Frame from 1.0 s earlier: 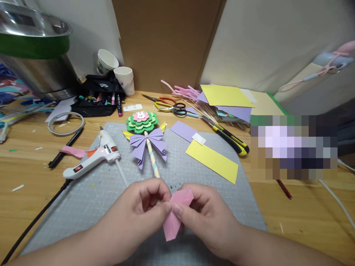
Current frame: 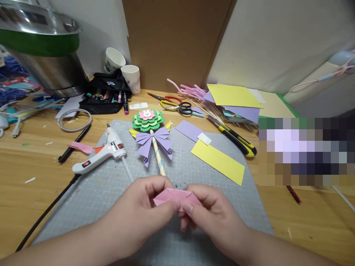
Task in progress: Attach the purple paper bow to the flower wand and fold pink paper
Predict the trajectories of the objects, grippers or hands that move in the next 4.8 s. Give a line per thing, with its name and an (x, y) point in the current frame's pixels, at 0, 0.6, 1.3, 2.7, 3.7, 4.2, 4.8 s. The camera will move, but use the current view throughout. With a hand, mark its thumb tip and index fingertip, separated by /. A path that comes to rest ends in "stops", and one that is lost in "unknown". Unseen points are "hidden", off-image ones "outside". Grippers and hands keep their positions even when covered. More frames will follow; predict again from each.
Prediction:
folded pink paper: (177, 198) (182, 198) (189, 193) (176, 185) (181, 193) (187, 187) (179, 198)
left hand: (183, 205)/(174, 216) (187, 207)/(183, 215) (179, 192)/(169, 190) (171, 189)/(162, 204) (180, 199)/(176, 202) (171, 197)/(188, 194) (176, 197)/(177, 207)
right hand: (178, 204)/(187, 221) (175, 207)/(184, 218) (181, 211)/(188, 216) (187, 199)/(189, 199) (186, 201)/(194, 208) (187, 192)/(189, 201) (188, 200)/(188, 211)

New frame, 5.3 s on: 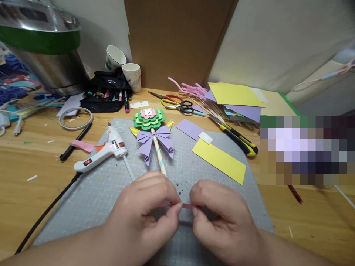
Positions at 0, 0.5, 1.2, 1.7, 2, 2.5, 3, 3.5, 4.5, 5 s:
folded pink paper: (185, 206) (178, 206) (195, 193) (179, 189) (183, 196) (177, 203) (179, 205) (184, 210) (185, 209) (180, 191)
left hand: (177, 203)/(181, 216) (176, 206)/(178, 216) (166, 187)/(165, 197) (179, 192)/(179, 202) (182, 199)/(182, 206) (177, 204)/(177, 211) (174, 206)/(175, 213) (173, 209)/(174, 220) (169, 203)/(169, 217) (187, 193)/(179, 202)
right hand: (196, 208)/(204, 224) (186, 208)/(191, 223) (201, 192)/(206, 207) (204, 205)/(193, 212) (193, 193)/(194, 207) (188, 206)/(190, 219) (189, 208)/(189, 222) (198, 209)/(198, 228) (194, 207)/(202, 224) (192, 195)/(187, 189)

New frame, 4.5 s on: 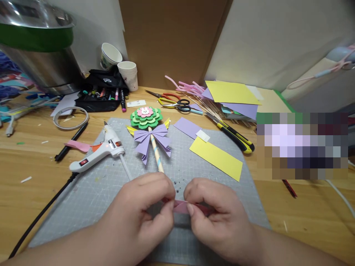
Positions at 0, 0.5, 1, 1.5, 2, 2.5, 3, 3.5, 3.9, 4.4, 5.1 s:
folded pink paper: (182, 207) (177, 189) (177, 187) (173, 185) (173, 184) (173, 186) (174, 185) (174, 186) (175, 185) (175, 185) (173, 187)
left hand: (166, 201)/(166, 215) (184, 190)/(176, 200) (179, 187)/(184, 200) (176, 190)/(176, 202) (176, 191)/(178, 200) (183, 193)/(185, 205) (187, 196)/(183, 205) (186, 195)/(183, 207) (186, 195)/(187, 203) (185, 194)/(183, 208) (186, 197)/(183, 207)
right hand: (191, 205)/(199, 221) (188, 192)/(184, 186) (197, 201)/(183, 207) (189, 200)/(180, 206) (179, 194)/(180, 201) (181, 188)/(186, 197) (180, 186)/(188, 196) (182, 188)/(191, 195) (183, 186)/(192, 195) (184, 186)/(192, 195) (181, 187)/(192, 196)

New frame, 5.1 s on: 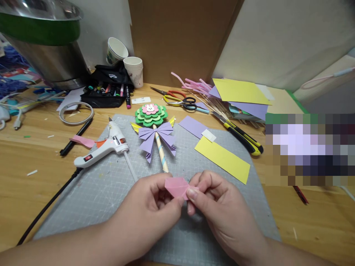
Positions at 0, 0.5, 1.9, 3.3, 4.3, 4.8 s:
left hand: (192, 199)/(189, 209) (187, 194)/(185, 209) (189, 193)/(193, 210) (191, 202)/(191, 214) (190, 194)/(190, 211) (189, 194)/(190, 213)
right hand: (187, 188)/(198, 198) (185, 190)/(196, 198) (192, 182)/(195, 188) (186, 186)/(194, 198) (185, 186)/(193, 198) (189, 186)/(196, 195)

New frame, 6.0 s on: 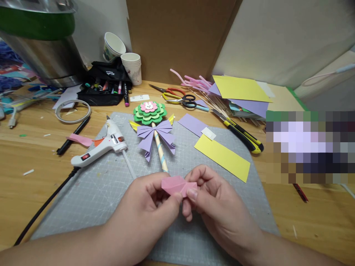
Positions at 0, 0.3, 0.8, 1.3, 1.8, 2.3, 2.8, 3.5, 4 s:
folded pink paper: (179, 186) (179, 186) (169, 178) (180, 194) (185, 188) (185, 189) (190, 189) (194, 193) (193, 196)
left hand: (190, 192)/(192, 209) (188, 194)/(189, 211) (176, 187)/(182, 192) (190, 210)/(184, 211) (192, 212)/(198, 208) (192, 202)/(199, 212) (191, 198)/(183, 205) (199, 203)/(179, 206) (198, 209)/(178, 214)
right hand: (185, 187)/(191, 187) (178, 190)/(183, 198) (195, 174)/(203, 187) (180, 198)/(190, 218) (184, 197)/(195, 213) (183, 199)/(191, 214) (179, 201)/(183, 215) (187, 199)/(189, 211) (182, 206)/(188, 219)

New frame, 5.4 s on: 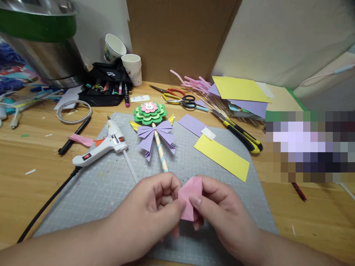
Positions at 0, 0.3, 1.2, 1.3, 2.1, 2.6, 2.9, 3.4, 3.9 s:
folded pink paper: (190, 197) (192, 191) (195, 186) stops
left hand: (191, 204)/(184, 208) (190, 191)/(182, 184) (178, 205)/(190, 201) (175, 203)/(189, 199) (177, 210)/(190, 203) (179, 210)/(193, 207) (179, 211)/(191, 208) (179, 211)/(190, 207) (181, 212)/(190, 214)
right hand: (187, 195)/(188, 210) (184, 194)/(188, 205) (188, 185)/(190, 208) (187, 187)/(189, 209) stops

